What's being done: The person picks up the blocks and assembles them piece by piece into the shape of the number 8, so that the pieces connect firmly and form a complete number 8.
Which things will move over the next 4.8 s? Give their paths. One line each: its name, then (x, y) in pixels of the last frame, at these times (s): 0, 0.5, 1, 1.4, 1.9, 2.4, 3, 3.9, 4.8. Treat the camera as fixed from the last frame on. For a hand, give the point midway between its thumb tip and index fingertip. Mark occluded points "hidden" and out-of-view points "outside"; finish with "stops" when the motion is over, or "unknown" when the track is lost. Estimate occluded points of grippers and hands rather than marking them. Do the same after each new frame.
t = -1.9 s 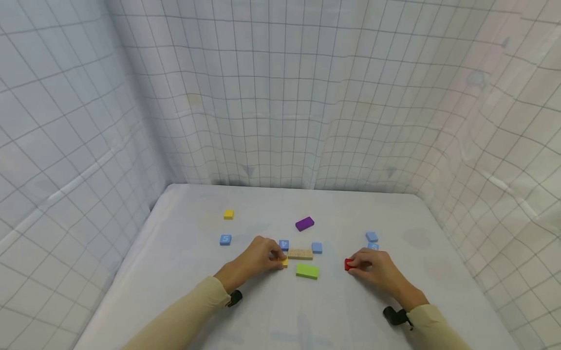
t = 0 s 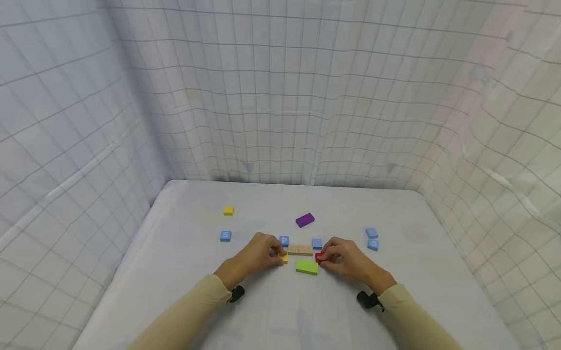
lime green rectangular block: (307, 266) (307, 266) (307, 266) (307, 266) (307, 266) (305, 267) (310, 274) (344, 260) (345, 259)
right hand: (312, 265) (311, 264) (310, 265) (309, 265) (311, 263) (300, 271) (304, 279) (337, 264) (360, 244)

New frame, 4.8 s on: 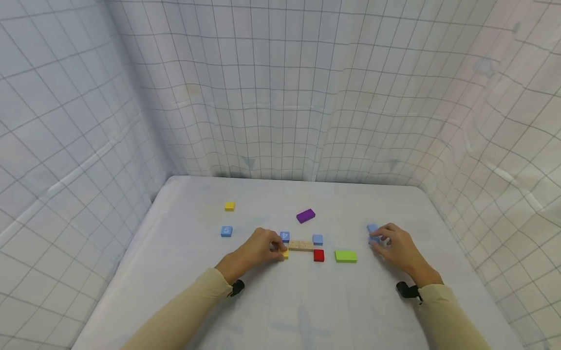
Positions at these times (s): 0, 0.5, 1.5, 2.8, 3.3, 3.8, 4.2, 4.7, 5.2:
light blue square block: (374, 240) (374, 242) (371, 254) (361, 273) (345, 276) (331, 274) (325, 273) (321, 271) (320, 269)
right hand: (362, 241) (363, 243) (362, 256) (350, 274) (335, 277) (321, 276) (315, 275) (312, 273) (311, 273)

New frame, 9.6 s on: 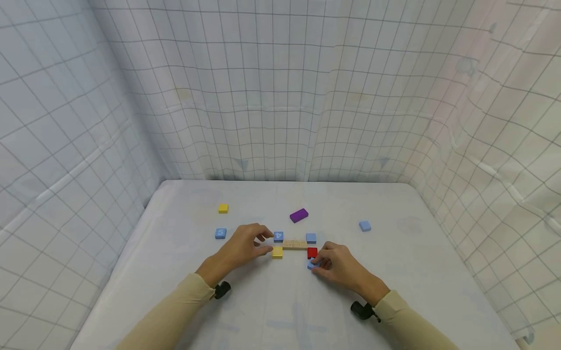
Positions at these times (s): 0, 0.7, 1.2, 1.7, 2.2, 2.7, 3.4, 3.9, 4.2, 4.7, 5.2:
light blue square block: (220, 233) (220, 233) (220, 233) (220, 232) (220, 234) (222, 235) (229, 241) (238, 247) (243, 251) (250, 257) (258, 262)
left hand: (263, 244) (236, 230) (221, 226) (216, 232) (214, 235) (216, 236) (223, 244) (230, 249) (235, 252) (243, 259) (249, 263)

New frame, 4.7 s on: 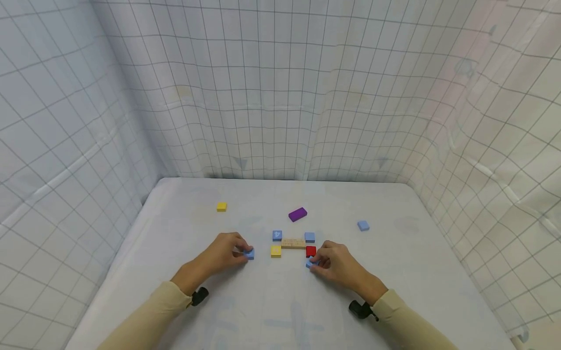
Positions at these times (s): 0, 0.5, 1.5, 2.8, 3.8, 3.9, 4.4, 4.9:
light blue square block: (249, 255) (256, 260) (270, 265) (276, 264) stops
left hand: (241, 257) (248, 261) (261, 266) (267, 266) stops

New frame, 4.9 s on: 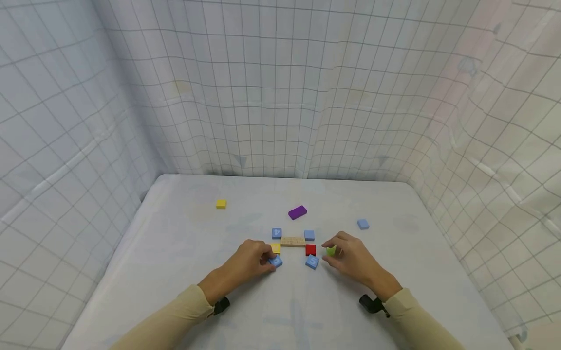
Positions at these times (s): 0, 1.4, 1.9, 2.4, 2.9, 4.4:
lime green rectangular block: (333, 251) (338, 252) (338, 261) (335, 271) (328, 276) (303, 280)
right hand: (314, 254) (333, 254) (334, 264) (331, 274) (325, 282) (300, 286)

